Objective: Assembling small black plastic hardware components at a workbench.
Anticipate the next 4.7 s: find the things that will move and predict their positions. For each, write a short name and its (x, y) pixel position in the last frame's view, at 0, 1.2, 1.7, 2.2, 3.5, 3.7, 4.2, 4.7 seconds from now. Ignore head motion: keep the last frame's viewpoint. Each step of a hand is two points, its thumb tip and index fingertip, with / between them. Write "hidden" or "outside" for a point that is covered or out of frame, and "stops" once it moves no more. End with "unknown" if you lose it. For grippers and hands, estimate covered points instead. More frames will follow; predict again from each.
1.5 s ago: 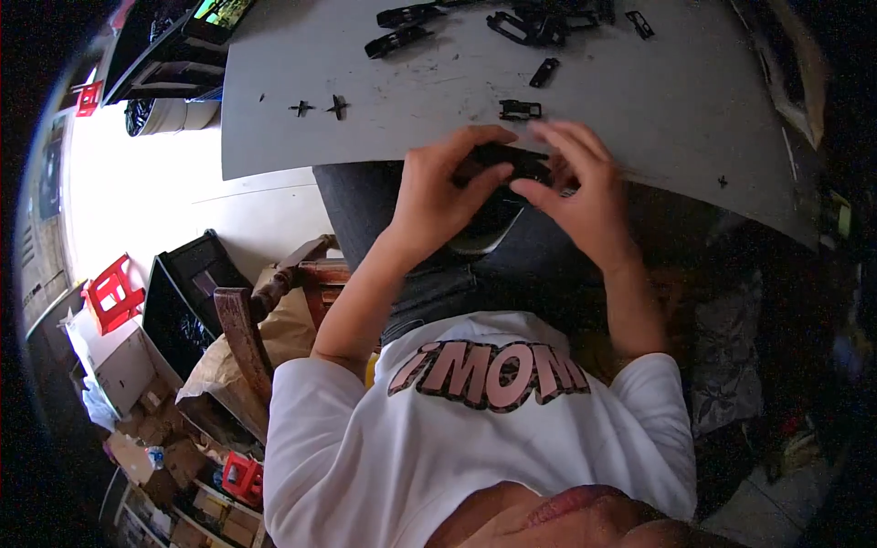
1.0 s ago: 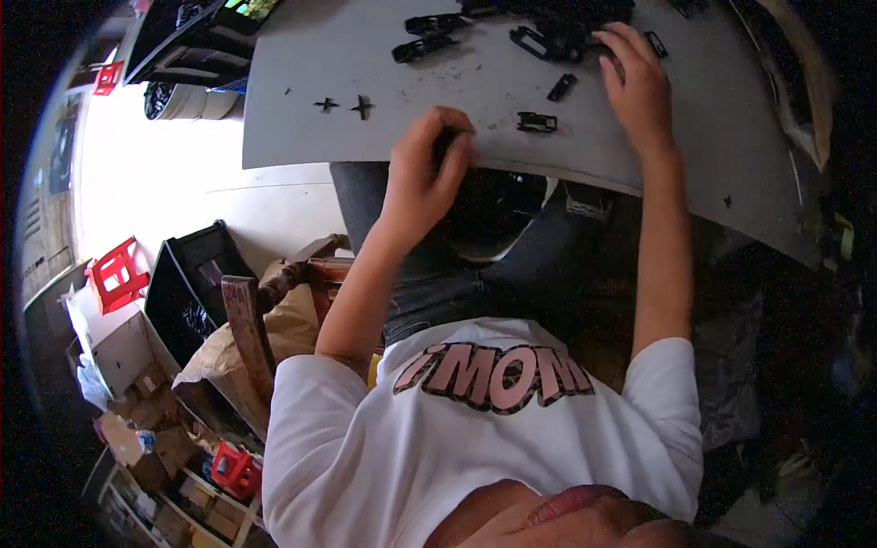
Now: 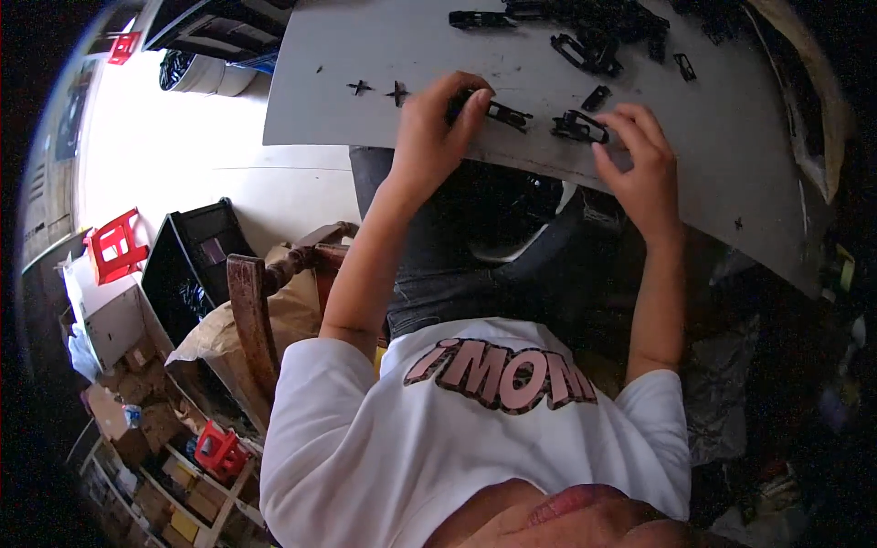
long black latch body: (493, 111) (522, 128) (517, 156) (456, 112) hidden hidden hidden hidden
black plastic frame cover: (589, 126) (556, 150) (553, 164) hidden hidden hidden hidden hidden
long black latch body: (480, 19) (480, 19) (480, 19) (480, 19) (506, 94) (525, 102) (530, 114) (518, 123)
small black clip: (684, 66) (684, 66) (684, 66) (684, 71) (625, 123) (625, 123) (599, 130) (567, 139)
black plastic frame cover: (571, 52) (571, 52) (571, 52) (571, 52) (671, 124) (676, 132) (623, 128) (570, 130)
left hand: (485, 94)/(482, 89) (535, 129)/(529, 113) (524, 156)/(531, 142) (479, 112)/(478, 98) (508, 105)/(515, 93) (509, 102)/(516, 94) (515, 107)/(524, 101) (528, 123)/(529, 105)
right hand: (603, 140)/(603, 115) (549, 152)/(546, 118) (549, 168)/(559, 167) (678, 68)/(686, 55) (673, 118)/(679, 115) (668, 127)/(681, 120) (616, 126)/(627, 107) (572, 140)/(570, 110)

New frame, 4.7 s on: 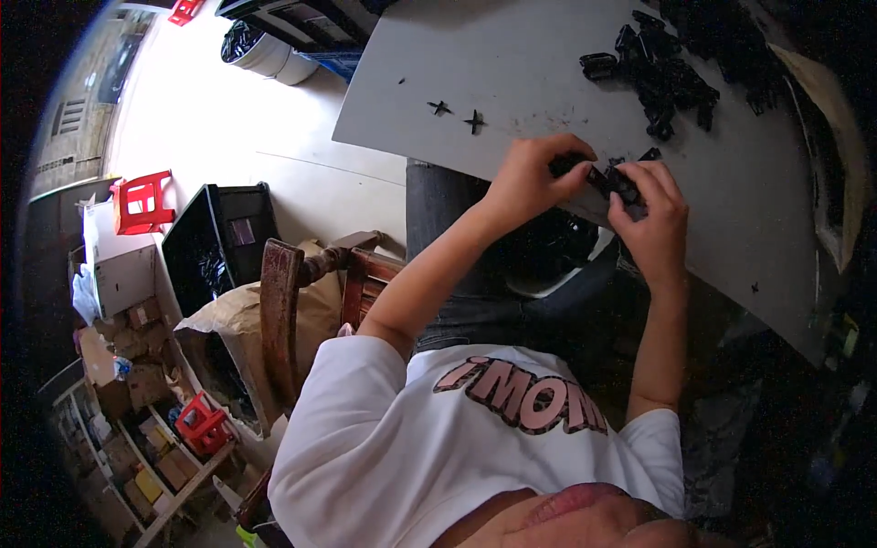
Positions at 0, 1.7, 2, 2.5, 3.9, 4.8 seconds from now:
black plastic frame cover: (625, 184) (604, 196) (604, 194) hidden hidden hidden
small black clip: hidden hidden hidden hidden (687, 172) (682, 221)
left hand: (586, 170)/(589, 154) (592, 181)/(593, 156) (582, 185)/(592, 157) (567, 217)/(578, 202) (678, 188)/(682, 161) (670, 213)/(665, 202)
right hand: (622, 192)/(625, 165) (598, 196)/(602, 165) (593, 203)/(604, 191) (661, 119)/(676, 108) (696, 187)/(694, 166) (706, 228)/(692, 218)

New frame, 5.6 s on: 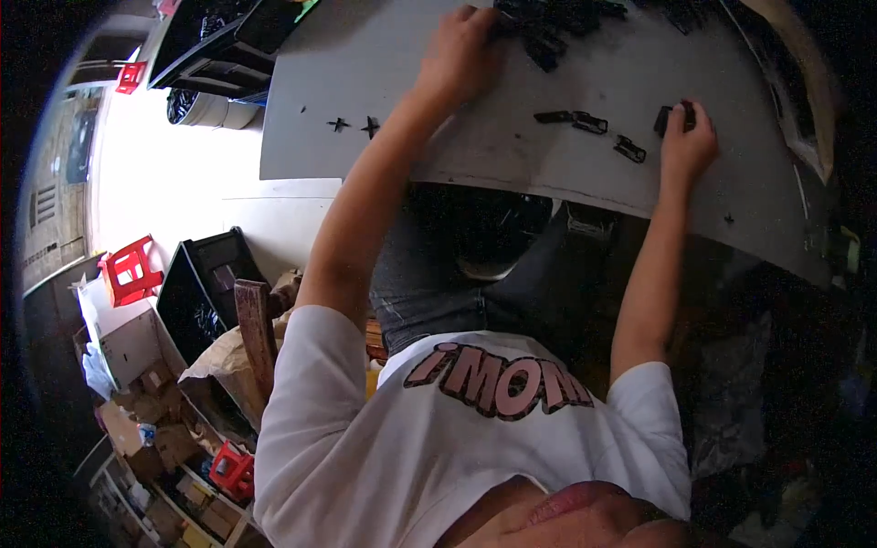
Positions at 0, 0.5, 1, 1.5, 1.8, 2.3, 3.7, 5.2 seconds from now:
black plastic frame cover: (685, 116) (707, 144) (693, 135) (697, 138) (691, 139) (682, 137) hidden hidden
black plastic frame cover: (663, 121) (665, 110) (665, 110) (665, 110) (665, 110) (665, 110) (665, 110) (596, 129)
bunch of black latch bodies: hidden hidden outside outside (435, 29) (438, 58) (409, 58) (409, 58)
left hand: (504, 43)/(499, 16) outside outside outside (462, 52)/(445, 4) (453, 52)/(450, 14) (527, 166)/(530, 138) (486, 122)/(490, 106)
right hand: (667, 97)/(685, 97) (714, 137)/(716, 127) (690, 131)/(691, 122) (697, 128)/(706, 119) (693, 126)/(700, 118) (671, 142)/(686, 131) (549, 183)/(542, 151) (589, 133)/(592, 109)

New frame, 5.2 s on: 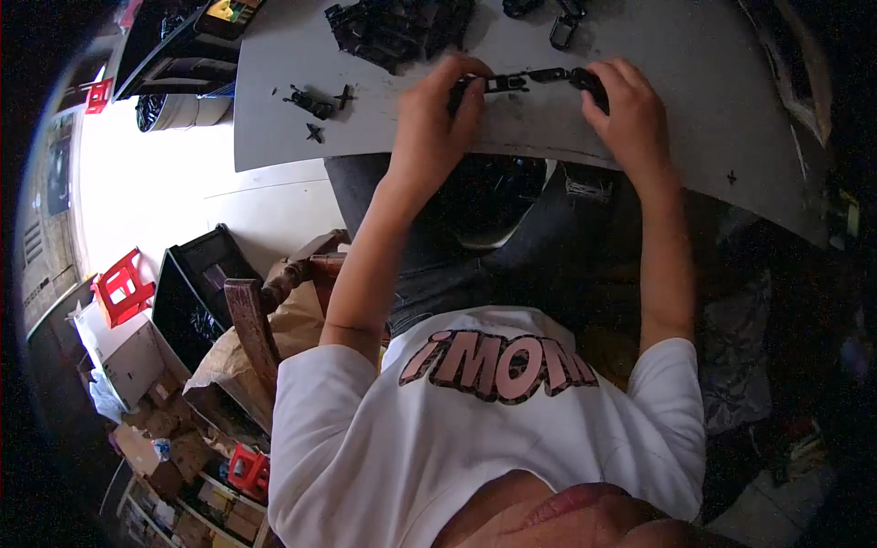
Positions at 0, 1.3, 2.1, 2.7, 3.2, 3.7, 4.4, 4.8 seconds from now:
long black latch body: (488, 85) (506, 110) (506, 117) hidden hidden hidden hidden hidden
small black clip: hidden hidden hidden (611, 75) (590, 104) (590, 104) (550, 121) hidden
black plastic frame cover: hidden hidden hidden (636, 37) (639, 37) (649, 110) (569, 117) (557, 130)
left hand: (478, 84)/(481, 67) (505, 103)/(507, 93) (516, 109)/(506, 101) (455, 41)/(458, 16) (486, 13)/(479, 1) (509, 98)/(516, 74) (519, 119)/(521, 90) (528, 126)/(523, 96)
right hand: (587, 92)/(589, 67) outside (666, 33)/(676, 28) (614, 78)/(629, 70) (632, 38)/(647, 23) (648, 112)/(667, 102) (563, 128)/(564, 98) (540, 136)/(548, 114)

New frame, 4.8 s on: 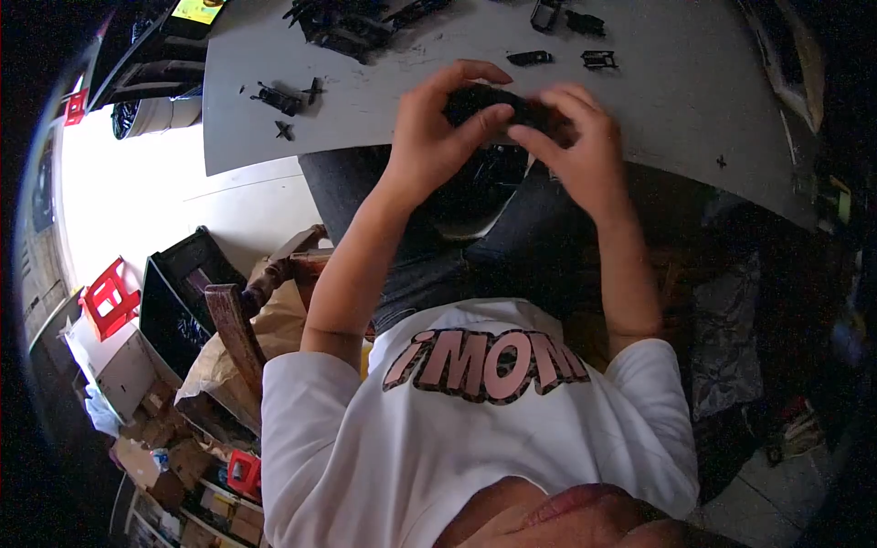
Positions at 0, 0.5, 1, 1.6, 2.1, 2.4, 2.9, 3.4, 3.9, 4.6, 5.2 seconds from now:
long black latch body: (486, 103) (459, 156) hidden hidden hidden hidden hidden hidden hidden hidden hidden
small black clip: (599, 59) (600, 68) (571, 80) (573, 75) (562, 82) (564, 86) (564, 86) (497, 96) hidden hidden hidden
black plastic frame cover: (545, 14) (545, 14) (545, 14) (638, 78) (642, 92) (620, 93) (592, 88) (515, 98) (494, 119) hidden hidden
long black latch body: (418, 11) (418, 11) outside (463, 81) (460, 85) (463, 87) (466, 89) (453, 92) (456, 113) hidden hidden
long black latch body: (278, 97) (278, 97) (278, 97) (278, 97) (278, 97) (278, 97) (278, 97) (278, 97) (278, 97) (306, 92) (460, 84)
small black clip: hidden hidden hidden hidden hidden hidden hidden hidden hidden outside (595, 60)
left hand: (509, 112)/(503, 81) (473, 147)/(474, 124) (432, 10)/outside (455, 93)/(462, 64) (449, 96)/(455, 65) (449, 97)/(455, 70) (456, 102)/(464, 73) (468, 106)/(470, 73) (463, 123)/(471, 94) (308, 106)/(312, 74) (459, 94)/(460, 64)
right hand: (522, 122)/(530, 99) (605, 72)/(605, 50) (568, 59)/(590, 51) (654, 72)/(652, 61) (561, 93)/(577, 70) (607, 84)/(620, 63) (587, 93)/(596, 71) (512, 105)/(512, 74) (479, 136)/(488, 125) outside (609, 89)/(595, 67)

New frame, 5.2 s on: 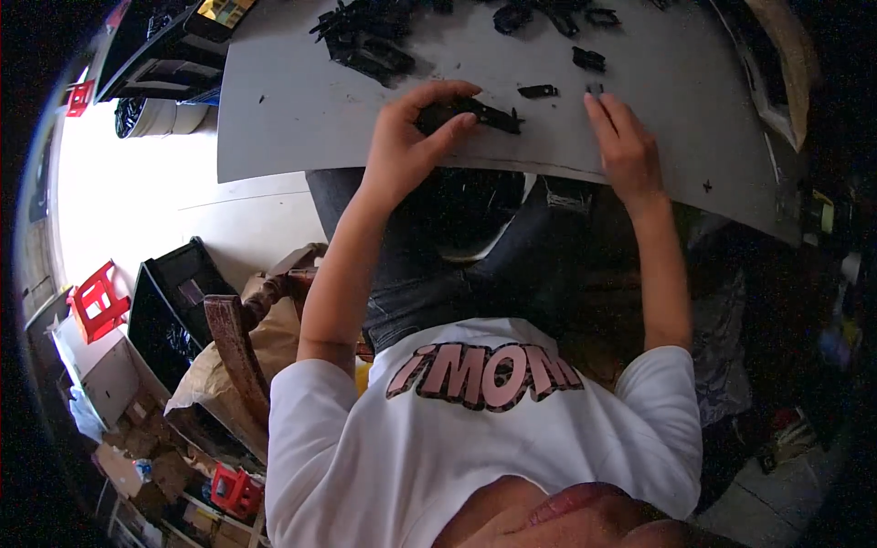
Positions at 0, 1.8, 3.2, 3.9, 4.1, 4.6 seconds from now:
long black latch body: (473, 112) (566, 27) (489, 122) (480, 123) stops
black plastic frame cover: (588, 59) (588, 59) (615, 86) (548, 116) (522, 129) (513, 128)
left hand: (472, 122)/(473, 93) (591, 42)/(585, 35) (486, 136)/(495, 108) (501, 132)/(505, 97) (500, 130)/(503, 96) (490, 120)/(506, 106)
right hand: (605, 120)/(593, 99) (595, 31)/(596, 22) (608, 85)/(610, 64) (514, 137)/(506, 107) (521, 142)/(517, 112) (521, 144)/(516, 108)

